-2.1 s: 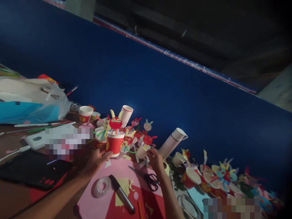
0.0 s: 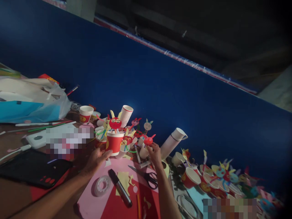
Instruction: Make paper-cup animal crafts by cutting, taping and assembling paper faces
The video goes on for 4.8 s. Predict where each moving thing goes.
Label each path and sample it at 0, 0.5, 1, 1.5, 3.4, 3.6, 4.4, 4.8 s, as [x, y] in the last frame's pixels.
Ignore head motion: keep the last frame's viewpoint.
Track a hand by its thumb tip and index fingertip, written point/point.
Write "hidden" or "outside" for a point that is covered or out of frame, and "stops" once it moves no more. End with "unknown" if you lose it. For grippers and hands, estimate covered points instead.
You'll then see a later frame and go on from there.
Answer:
red cup rabbit with yellow ears: [115, 140] [115, 140] [115, 140] [114, 140] hidden [77, 112] [76, 101] [75, 96]
white cup rabbit with red face and green straws: [125, 147] [125, 147] [125, 147] [125, 147] [121, 150] [120, 149] [118, 147] [118, 147]
right hand: [147, 146]/[148, 146] [148, 144]/[149, 144] [147, 144]/[148, 144] [148, 145]/[149, 144] [136, 142]/[134, 139] [139, 139]/[137, 139] [109, 111]/[112, 110] [102, 113]/[104, 112]

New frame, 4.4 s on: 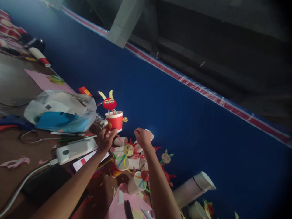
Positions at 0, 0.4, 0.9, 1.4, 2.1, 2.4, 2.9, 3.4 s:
red cup rabbit with yellow ears: [111, 122] [111, 116] [111, 117] [111, 118] [113, 119] stops
right hand: [134, 134]/[136, 134] [125, 133]/[126, 131] [123, 137]/[123, 135] [124, 135]/[125, 134] [125, 135]/[125, 134] [122, 136]/[122, 135] [124, 135]/[125, 135] [125, 136]/[126, 135]

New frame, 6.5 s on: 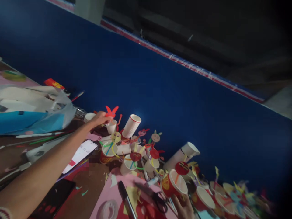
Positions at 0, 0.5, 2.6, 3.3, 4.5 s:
red cup rabbit with yellow ears: [175, 182] [177, 181] hidden [151, 175] [151, 175]
white cup rabbit with red ears and orange straws: [111, 123] [109, 111] [106, 148] [103, 147] [111, 155]
left hand: [113, 117]/[110, 121] [109, 105]/[106, 109] [108, 132]/[98, 143] [104, 131]/[95, 142] [118, 140]/[110, 148]

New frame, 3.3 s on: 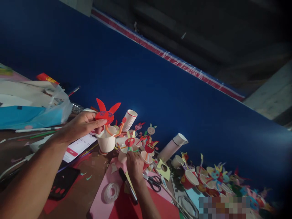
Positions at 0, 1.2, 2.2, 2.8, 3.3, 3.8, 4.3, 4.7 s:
white cup rabbit with red ears and orange straws: [107, 134] [114, 143] [123, 155] [126, 154] [124, 155] [126, 155] [124, 155] [103, 114]
left hand: [107, 121]/[100, 131] [119, 129]/[112, 136] [130, 140]/[124, 147] [131, 139]/[129, 141] [132, 138]/[131, 142] [129, 130]/[124, 139] [131, 138]/[127, 139] [102, 103]/[101, 104]
right hand: [130, 154]/[127, 156] [129, 155]/[126, 155] [124, 166]/[126, 153] [123, 163]/[126, 152] [122, 164]/[126, 154] unknown

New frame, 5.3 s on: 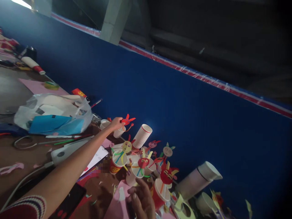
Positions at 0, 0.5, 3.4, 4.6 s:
white cup rabbit with red ears and orange straws: [120, 129] [126, 131] [125, 137] [125, 137]
clear tape roll: hidden hidden outside [109, 196]
left hand: [126, 122]/[125, 121] [131, 123]/[129, 125] outside [106, 205]/[119, 194]
right hand: [134, 194]/[137, 180] [133, 195]/[133, 182] outside outside

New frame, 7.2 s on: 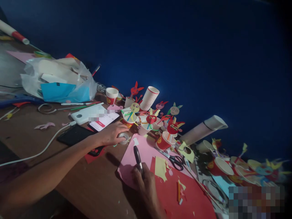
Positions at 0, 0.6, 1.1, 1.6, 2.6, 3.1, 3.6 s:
black and silver marker: [139, 161] [148, 153] stops
clear tape roll: [123, 138] [129, 158] [126, 170] [125, 170] [121, 171] [124, 168] [123, 168]
left hand: [125, 139]/[130, 132] [126, 164]/[140, 150] [121, 179]/[138, 165] [126, 158]/[132, 166] [123, 169]/[133, 158] [121, 217]/[135, 183] [125, 209]/[136, 184]
right hand: [135, 169]/[134, 174] [147, 161]/[147, 167] [148, 160]/[148, 166] [147, 160]/[147, 166] [146, 161]/[146, 168] [146, 160]/[146, 167] [147, 159]/[146, 165]

